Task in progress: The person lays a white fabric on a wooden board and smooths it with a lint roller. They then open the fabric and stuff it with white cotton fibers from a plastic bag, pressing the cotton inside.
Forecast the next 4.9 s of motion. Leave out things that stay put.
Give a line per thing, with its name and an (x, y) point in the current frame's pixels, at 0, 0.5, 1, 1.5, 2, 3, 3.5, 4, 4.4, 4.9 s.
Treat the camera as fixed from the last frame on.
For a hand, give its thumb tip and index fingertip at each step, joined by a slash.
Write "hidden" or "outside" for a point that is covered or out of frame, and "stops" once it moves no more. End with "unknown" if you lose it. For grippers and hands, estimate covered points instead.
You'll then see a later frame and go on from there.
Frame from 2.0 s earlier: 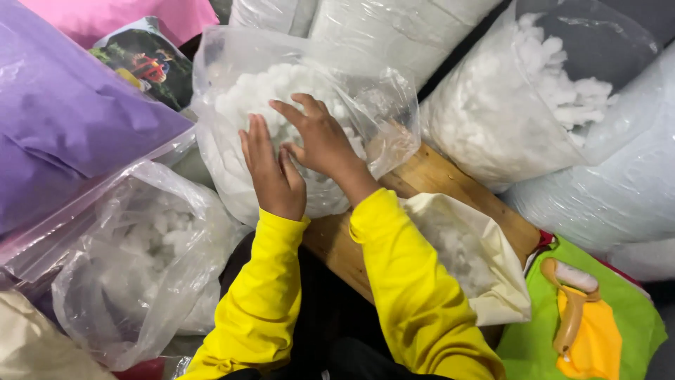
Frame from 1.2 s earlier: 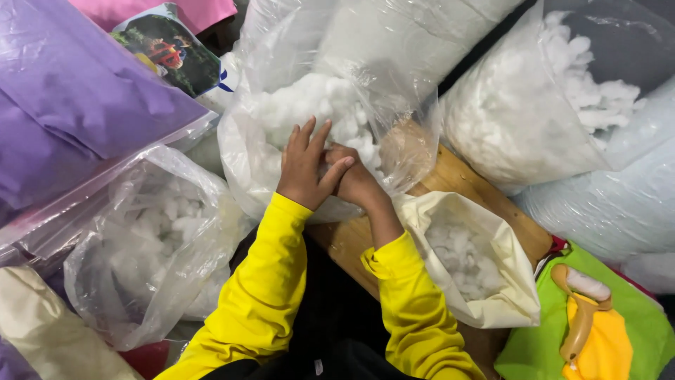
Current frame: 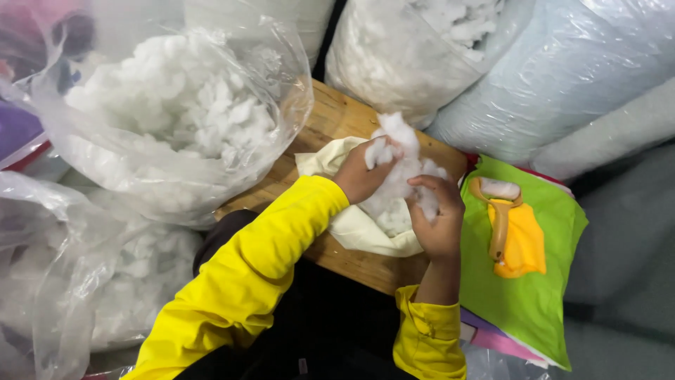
cream fabric pillow cover: (371, 206) (371, 206) (371, 206) (371, 206) (381, 200) (389, 191) (386, 189) (392, 199) (388, 197) (387, 202)
handful of white cotton: (401, 164) (393, 164) (398, 171) (421, 182) (389, 189) (395, 166) (400, 188) hidden hidden hidden
left hand: (399, 160)/(402, 148) (385, 176)/(396, 155) (403, 195)/(407, 141) (380, 176)/(397, 170) (366, 170)/(368, 157) (392, 160)/(396, 153) (381, 195)/(397, 164) (381, 200)/(384, 181) (366, 190)/(369, 178) (344, 181)/(325, 152)
right hand: (409, 195)/(412, 180) (416, 205)/(423, 195) (386, 200)/(414, 163) (425, 196)/(429, 193) (414, 207)/(402, 188) (389, 181)/(406, 152) (406, 193)/(412, 178) (424, 204)/(436, 181) (386, 208)/(387, 188) (429, 227)/(437, 219)

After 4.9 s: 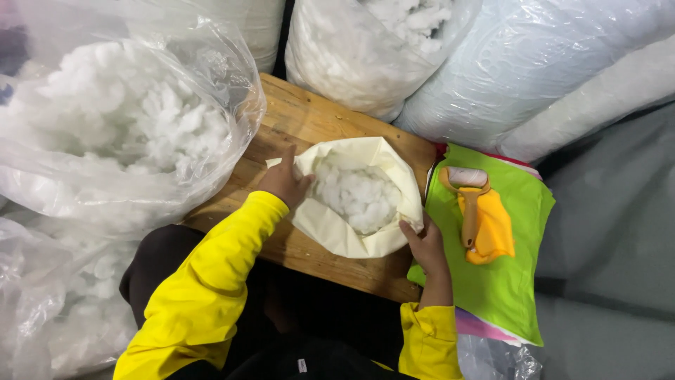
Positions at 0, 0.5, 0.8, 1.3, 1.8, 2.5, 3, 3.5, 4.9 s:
cream fabric pillow cover: (356, 197) (367, 189) (368, 186) (363, 198) (358, 206) (352, 207) (349, 209) (339, 177) (343, 167)
left hand: (312, 178)/(292, 149) (303, 141)/(281, 117) (298, 129)/(281, 109) (298, 159)/(310, 147) (345, 194)/(351, 193) (351, 219)/(352, 197) (349, 209)/(350, 193) (314, 182)/(320, 157) (333, 157)/(332, 134)
right hand: (400, 219)/(409, 210) (461, 205)/(435, 195) (466, 212)/(461, 208) (451, 209)/(447, 208) (373, 213)/(359, 209) (386, 185)/(382, 170) (365, 208)/(361, 197) (348, 213)/(349, 177) (373, 18)/outside

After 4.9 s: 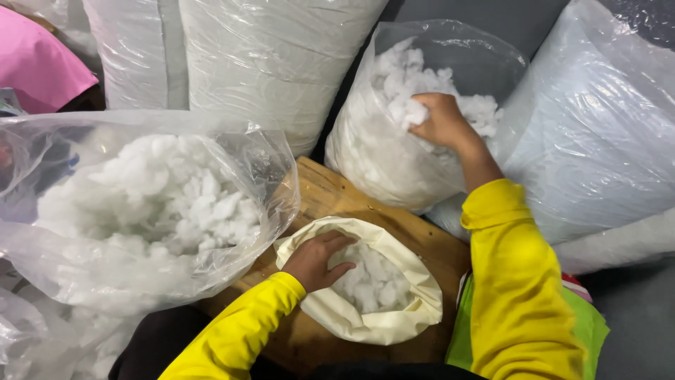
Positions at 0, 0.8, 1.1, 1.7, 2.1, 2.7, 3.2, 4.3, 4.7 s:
cream fabric pillow cover: (363, 280) (351, 297) (351, 297) (351, 297) (351, 297) (351, 297) (351, 297) (360, 287) (363, 278)
handful of white cotton: (411, 111) (365, 267) (369, 264) (349, 256) (326, 241) (330, 240) (321, 245) (392, 275) hidden
left hand: (354, 265)/(356, 241) (383, 311)/(377, 228) (357, 250)/(360, 251) (349, 258)/(351, 258) (339, 243)/(336, 236) (352, 237)/(346, 234) (322, 221)/(332, 243) (333, 255)/(350, 237) (354, 286)/(369, 264)
right hand: (408, 130)/(409, 111) (359, 294)/(361, 261) (393, 296)/(391, 277) (368, 307)/(365, 289) (362, 320)/(368, 293) (387, 295)/(396, 262) (407, 279)/(404, 273) (407, 288)/(402, 277) (368, 286)/(365, 276)

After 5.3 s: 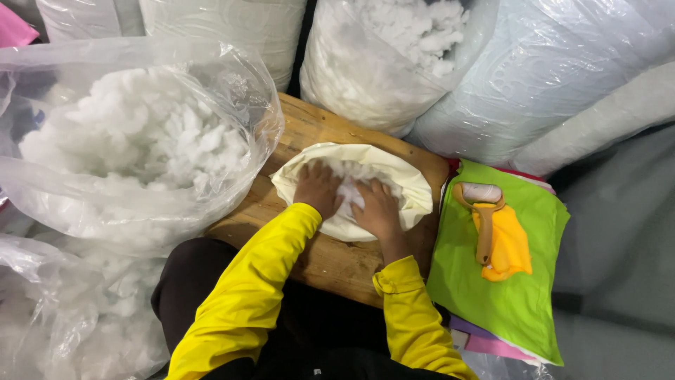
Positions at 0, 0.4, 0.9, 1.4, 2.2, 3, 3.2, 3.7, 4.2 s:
cream fabric pillow cover: (353, 191) (354, 192) (356, 194) (352, 202) (349, 200) (341, 202) (343, 200) (346, 195) (346, 195)
handful of white cotton: hidden hidden hidden hidden hidden (409, 43) (436, 16) (404, 145) (343, 179)
left hand: (344, 198)/(339, 180) (353, 209)/(356, 174) (344, 207)/(345, 193) (350, 222)/(361, 194) (297, 167)/(305, 150) (342, 175)/(337, 166) (344, 175)/(341, 162) (345, 203)/(333, 127) (317, 162)/(314, 149)
right hand: (351, 207)/(355, 185) (358, 216)/(358, 199) (370, 213)/(370, 203) (361, 224)/(363, 200) (394, 167)/(394, 156) (412, 51)/(407, 37) (435, 33)/outside (429, 150)/(422, 144) (370, 200)/(378, 170)

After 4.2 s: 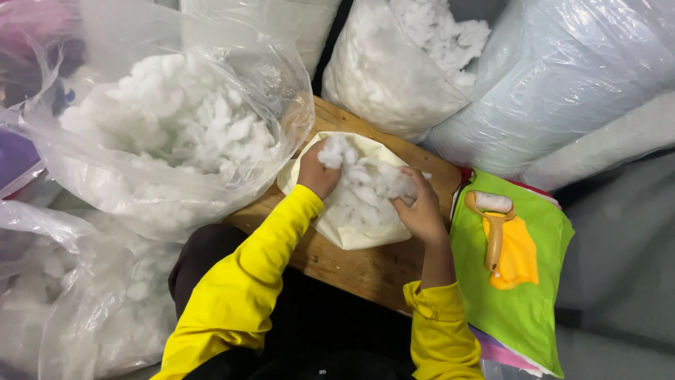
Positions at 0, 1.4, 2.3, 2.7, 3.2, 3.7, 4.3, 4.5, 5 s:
cream fabric pillow cover: (354, 192) (354, 192) (354, 192) (354, 192) (361, 192) (362, 193) (383, 241) (381, 244) (376, 224)
left hand: (339, 156)/(336, 144) (363, 174)/(370, 165) (353, 160)/(354, 152) (357, 158)/(363, 173) (355, 200)/(358, 182) (351, 230)/(351, 222) (366, 241)/(354, 241) (381, 254)/(367, 255) (347, 204)/(346, 203)
right hand: (390, 196)/(399, 168) (365, 186)/(371, 180) (390, 168)/(380, 155) (380, 194)/(386, 194) (374, 204)/(375, 183) (376, 249)/(378, 228) (415, 255)/(407, 258) (395, 261)/(392, 238) (401, 244)/(414, 202)

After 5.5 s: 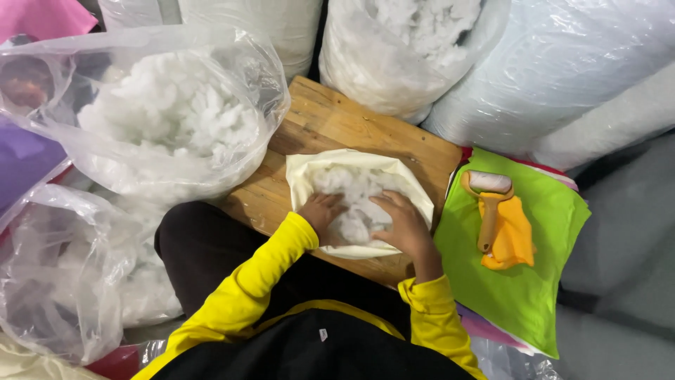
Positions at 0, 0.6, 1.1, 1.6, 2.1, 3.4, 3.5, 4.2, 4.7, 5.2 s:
handful of white cotton: hidden hidden (185, 104) (224, 118) (369, 162) (359, 169) (368, 178) (374, 185) (362, 180) (353, 167)
left hand: (333, 226)/(348, 209) (163, 124)/(118, 102) (157, 122)/(131, 102) (179, 139)/(138, 96) (374, 165)/(378, 144) (359, 161)/(357, 156) (371, 173)/(362, 158) (348, 193)/(354, 167) (348, 188)/(350, 171) (359, 180)/(350, 159)
right hand: (374, 237)/(370, 199) (226, 154)/(219, 143) (187, 132)/(180, 117) (230, 144)/(228, 128) (355, 181)/(367, 172) (397, 204)/(415, 192) (385, 212)/(396, 202) (405, 203)/(405, 193) (383, 205)/(378, 193) (353, 209)/(364, 208)

